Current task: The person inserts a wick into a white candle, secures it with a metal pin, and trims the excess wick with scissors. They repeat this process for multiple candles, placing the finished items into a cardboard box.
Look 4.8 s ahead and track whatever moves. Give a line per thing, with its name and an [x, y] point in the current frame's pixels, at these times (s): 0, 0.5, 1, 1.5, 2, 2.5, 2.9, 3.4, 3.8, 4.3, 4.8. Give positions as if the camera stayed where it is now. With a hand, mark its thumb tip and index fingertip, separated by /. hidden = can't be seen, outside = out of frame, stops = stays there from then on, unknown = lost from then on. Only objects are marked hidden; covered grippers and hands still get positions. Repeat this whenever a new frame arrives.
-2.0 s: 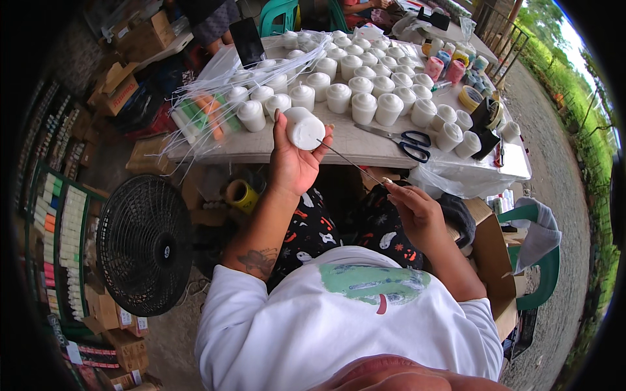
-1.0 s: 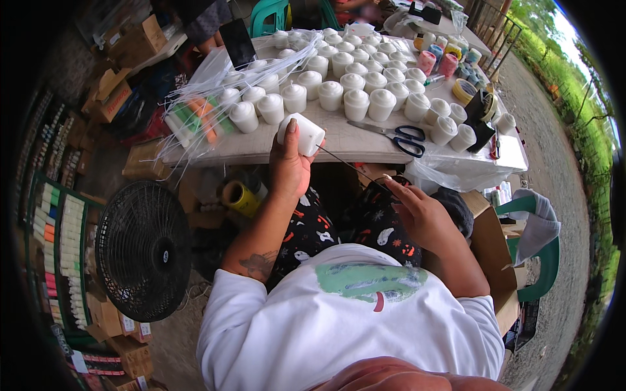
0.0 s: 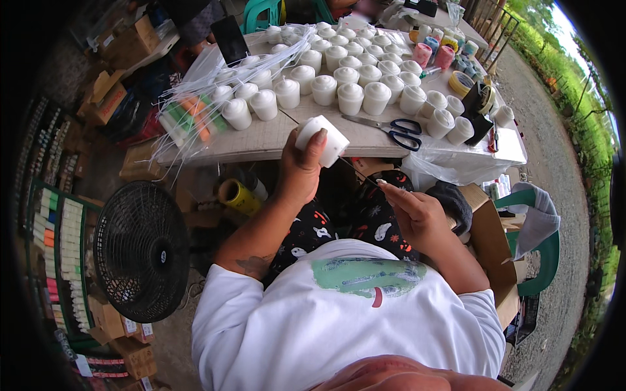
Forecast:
white candle: [324, 141] [279, 122] [284, 125] [237, 124] [250, 125] [261, 118] [269, 130] [260, 127] [318, 151] [220, 121] [294, 126]
thin metal rod: [352, 167] [346, 159] [344, 161] [398, 150] [329, 169] [331, 152] [334, 167] [324, 164] [347, 175] [358, 159] [350, 126]
left hand: [313, 130]/[319, 123] [261, 109]/[278, 104] [278, 118]/[289, 110] [206, 119]/[245, 109] [216, 119]/[256, 108] [233, 115]/[259, 103] [248, 121]/[266, 112] [243, 120]/[257, 112] [296, 142]/[298, 129] [203, 117]/[215, 111] [279, 116]/[290, 117]
right hand: [394, 206]/[383, 183] [422, 210]/[405, 189] [408, 210]/[397, 184] [442, 203]/[437, 190] [410, 212]/[400, 199] [408, 199]/[398, 181] [398, 206]/[390, 190] [389, 204]/[380, 192] [383, 200]/[374, 189] [419, 197]/[414, 190] [374, 102]/[372, 90]

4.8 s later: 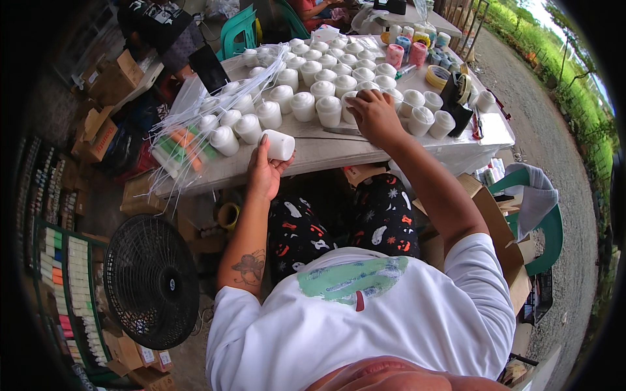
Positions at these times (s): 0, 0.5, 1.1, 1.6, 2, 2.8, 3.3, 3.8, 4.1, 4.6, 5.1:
white candle: [279, 146] [282, 140] [311, 162] [326, 167] [314, 162] [331, 203] [328, 318] [329, 299] [296, 171] [289, 164] [290, 165]
white wick: hidden hidden [349, 154] [358, 176] [366, 160] [412, 166] [411, 170] [412, 171] [410, 185] stops
left hand: [263, 139]/[274, 138] [267, 135]/[281, 130] [285, 144]/[327, 147] [298, 150]/[341, 153] [286, 147]/[332, 148] [357, 226]/[314, 162] [353, 335]/[244, 348] [364, 277]/[239, 307] [319, 179]/[254, 141] [308, 169]/[248, 138] [311, 172]/[255, 137]
right hand: [352, 110]/[348, 99] [363, 68]/[363, 66] [389, 188]/[390, 186] [369, 192]/[361, 184] [390, 176]/[386, 173] [428, 179]/[428, 178] [425, 182]/[424, 179] [431, 186]/[430, 183] [428, 196]/[428, 190] stops

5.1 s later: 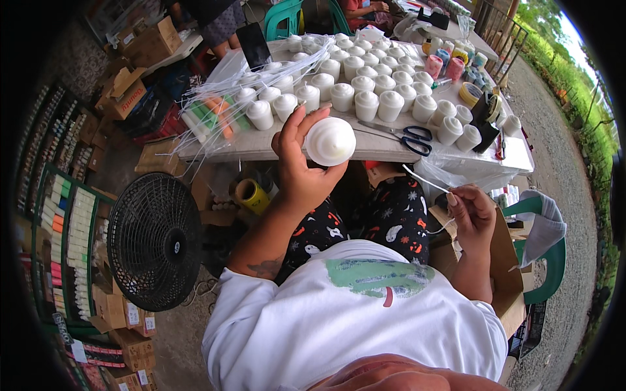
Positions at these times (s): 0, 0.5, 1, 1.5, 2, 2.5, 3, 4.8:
white candle: [330, 142] [366, 182] [396, 179] [383, 264] [383, 312] [378, 318] [333, 137] [340, 140]
white wick: [435, 186] [455, 171] [490, 174] [427, 201] [430, 197] [433, 191] [437, 186] [411, 169]
left hand: [347, 153]/[303, 108] [384, 206]/[356, 144] [408, 201]/[399, 155] [389, 275]/[365, 266] [396, 346]/[363, 338] [387, 364]/[351, 348] [348, 158]/[321, 109] [354, 151]/[334, 115]
right hand: [449, 198]/[451, 195] [472, 179]/[473, 174] [499, 195]/[499, 187] [439, 210]/[438, 206] [446, 210]/[445, 206] [447, 210]/[446, 206] [447, 201]/[447, 194] [432, 184]/[431, 174]

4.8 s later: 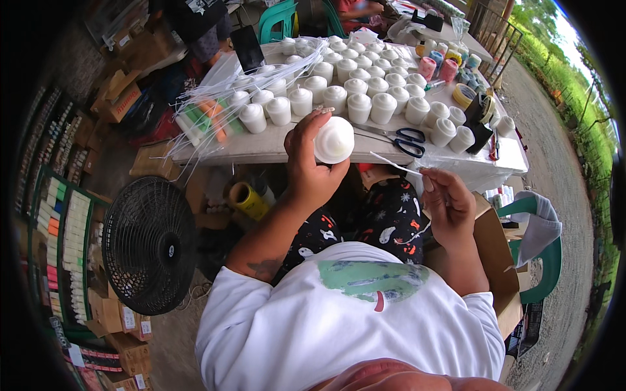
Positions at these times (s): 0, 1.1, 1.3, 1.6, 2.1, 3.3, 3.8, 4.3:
white candle: [332, 140] [305, 119] [305, 119] [305, 119] [317, 123] [331, 214] [320, 131] [323, 129]
white wick: [403, 168] [379, 166] [376, 181] [387, 187] [406, 179] [406, 188] [370, 171] [363, 161]
left hand: [347, 150]/[326, 115] [355, 164]/[354, 154] [352, 178]/[348, 174] [319, 160]/[315, 158] [337, 137]/[310, 108] [370, 222]/[344, 167] [280, 116]/[334, 117] [282, 119]/[332, 116]
right hand: [424, 183]/[423, 174] [395, 175]/[391, 173] [396, 189]/[394, 185] [409, 195]/[407, 193] [422, 191]/[420, 189] [426, 202]/[424, 199] [395, 191]/[397, 183] [389, 185]/[392, 180]

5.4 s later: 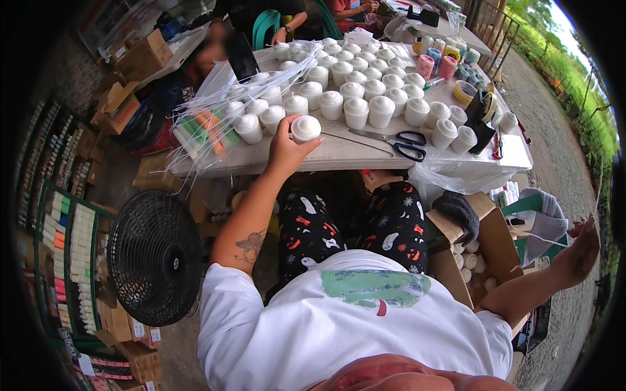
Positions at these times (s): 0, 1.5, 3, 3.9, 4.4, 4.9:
white wick: [596, 210] [526, 245] [521, 221] [515, 210] [517, 210] [445, 175]
white candle: hidden hidden [345, 71] [342, 74] [340, 64] [346, 161]
left hand: [320, 137]/[300, 116] [352, 77]/[344, 64] [339, 74]/[347, 66] [336, 84]/[344, 65] [339, 75]/[339, 50] [329, 132]/[349, 139]
right hand: [585, 224]/[586, 219] [551, 225]/[550, 219] [535, 204]/[530, 201] [529, 190]/[525, 186] [527, 190]/[523, 187] [462, 189]/[460, 186]

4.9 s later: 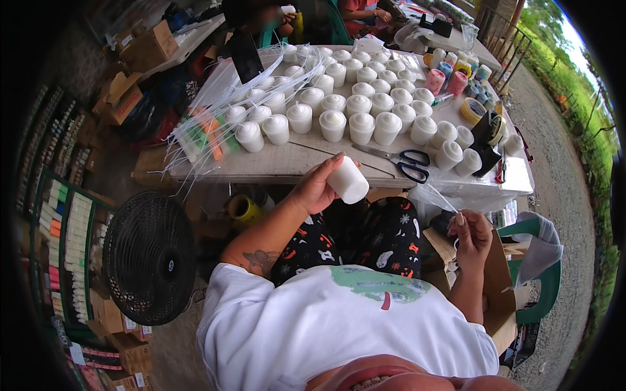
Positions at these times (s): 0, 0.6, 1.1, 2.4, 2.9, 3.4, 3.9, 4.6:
white wick: [446, 201] [466, 226] [361, 205] [366, 211] [388, 203] [384, 200] [356, 206] [356, 206]
white candle: [347, 180] [280, 237] [346, 237] [332, 217] [312, 185] [312, 171] [306, 154] [316, 170]
left hand: [332, 150]/[352, 157] [267, 209]/[297, 214] [338, 214]/[354, 207] [319, 187]/[331, 188] [291, 167]/[306, 165] [277, 149]/[307, 146] [252, 130]/[304, 119] [290, 153]/[298, 127]
right hand: [461, 218]/[460, 214] [475, 243]/[474, 237] [387, 218]/[386, 213] [392, 228]/[392, 225] [405, 224]/[408, 221] [414, 223]/[416, 220] [388, 235]/[392, 235] [371, 224]/[372, 221]

